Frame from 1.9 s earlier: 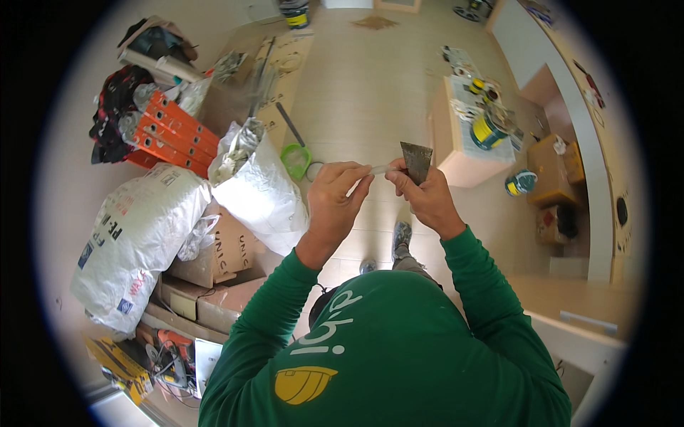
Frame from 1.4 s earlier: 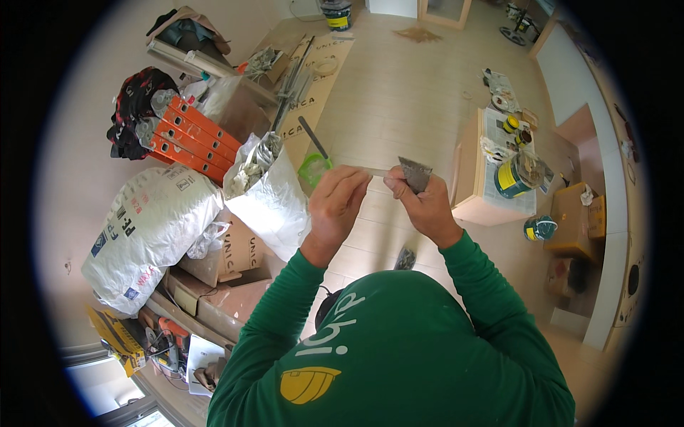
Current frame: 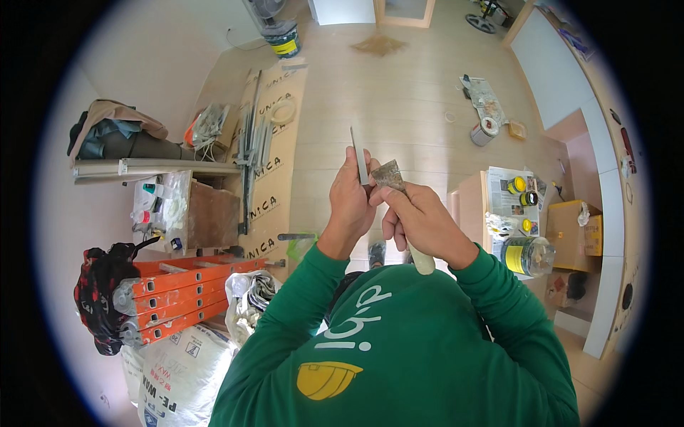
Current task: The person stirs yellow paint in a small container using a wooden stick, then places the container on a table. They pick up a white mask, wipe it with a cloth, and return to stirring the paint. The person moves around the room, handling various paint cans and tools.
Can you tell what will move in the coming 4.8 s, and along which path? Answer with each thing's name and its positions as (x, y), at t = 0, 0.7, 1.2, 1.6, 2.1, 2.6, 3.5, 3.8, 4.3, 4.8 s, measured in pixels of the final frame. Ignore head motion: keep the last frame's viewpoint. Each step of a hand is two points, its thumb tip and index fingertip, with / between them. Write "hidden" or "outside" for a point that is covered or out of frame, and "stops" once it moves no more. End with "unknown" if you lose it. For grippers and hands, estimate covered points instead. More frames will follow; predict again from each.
putty knife with pale handle: (402, 208) (402, 203) (409, 202) (414, 192) (438, 142) (462, 87) (469, 18) (475, 5) outside outside
clear plastic blade case: (360, 162) (367, 147) (371, 146) (372, 140) (403, 130) (442, 91) (452, 8) outside outside outside
left hand: (346, 149)/(371, 159) (355, 146)/(374, 163) (361, 151)/(376, 167) (361, 143)/(377, 158) (393, 138)/(395, 138) (443, 90)/(444, 105) (457, 8)/(456, 11) outside outside outside
right hand: (389, 190)/(379, 208) (385, 186)/(381, 199) (394, 186)/(392, 204) (399, 171)/(392, 192) (425, 121)/(416, 128) (451, 71)/(446, 85) (462, 11)/(463, 18) outside/(468, 5) outside outside

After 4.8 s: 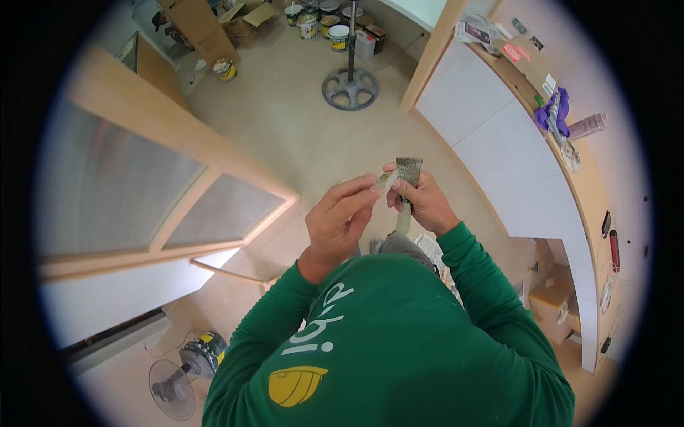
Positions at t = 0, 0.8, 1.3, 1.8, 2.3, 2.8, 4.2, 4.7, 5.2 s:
putty knife with pale handle: (406, 190) (370, 69) (304, 54) (267, 43) (312, 47) (327, 61) (309, 37) stops
clear plastic blade case: (385, 183) (349, 82) (291, 65) (261, 50) (305, 49) (326, 61) (326, 46) stops
left hand: (370, 201)/(373, 187) (327, 119)/(317, 119) (284, 99)/(281, 108) (239, 60)/(236, 70) (245, 42)/(239, 47) (267, 42)/(264, 44) (307, 33)/(306, 22) stops
right hand: (394, 181)/(385, 175) (358, 71)/(364, 74) (296, 55)/(302, 57) (262, 42)/(269, 45) (305, 46)/(308, 51) (327, 57)/(327, 62) (315, 30)/(315, 34) stops

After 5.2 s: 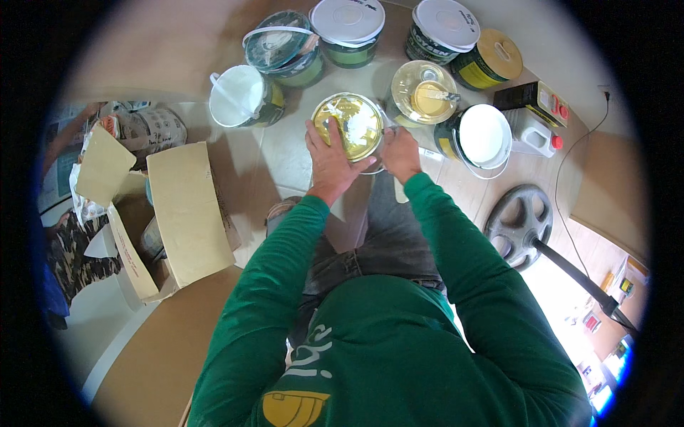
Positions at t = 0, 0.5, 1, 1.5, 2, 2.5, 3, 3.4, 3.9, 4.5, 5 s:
putty knife with pale handle: (395, 167) (394, 157) (386, 159) (378, 164) (378, 168) (379, 166) (379, 170) (379, 166) (382, 159) (386, 149) (390, 158)
left hand: (372, 161)/(329, 119) (368, 158)/(328, 118) (367, 158)/(329, 121) (355, 160)/(321, 108) (361, 155)/(321, 105) stops
right hand: (385, 129)/(391, 134) (383, 128)/(382, 139) (386, 126)/(375, 140) (371, 141)/(376, 150) (372, 139)/(370, 148) (371, 137)/(380, 138) (376, 137)/(379, 145) (380, 130)/(372, 145) (373, 123)/(371, 138) (373, 118)/(369, 133) (379, 130)/(384, 136)

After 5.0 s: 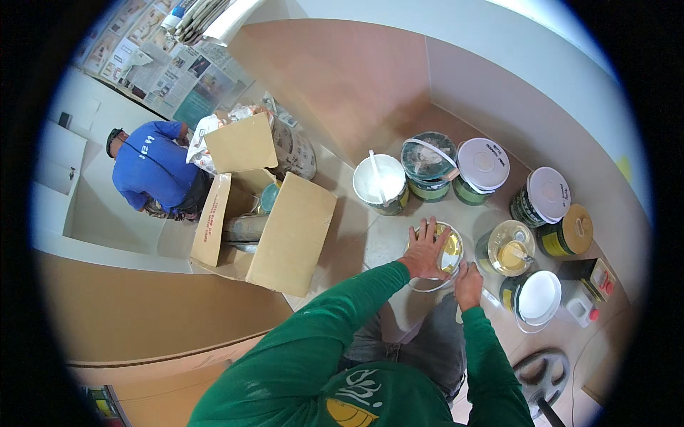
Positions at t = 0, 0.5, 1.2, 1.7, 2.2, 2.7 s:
left hand: (446, 279)/(447, 227) (445, 278)/(445, 227) (450, 277)/(441, 225) (452, 275)/(445, 225) (450, 279)/(455, 230) (461, 275)/(454, 226)

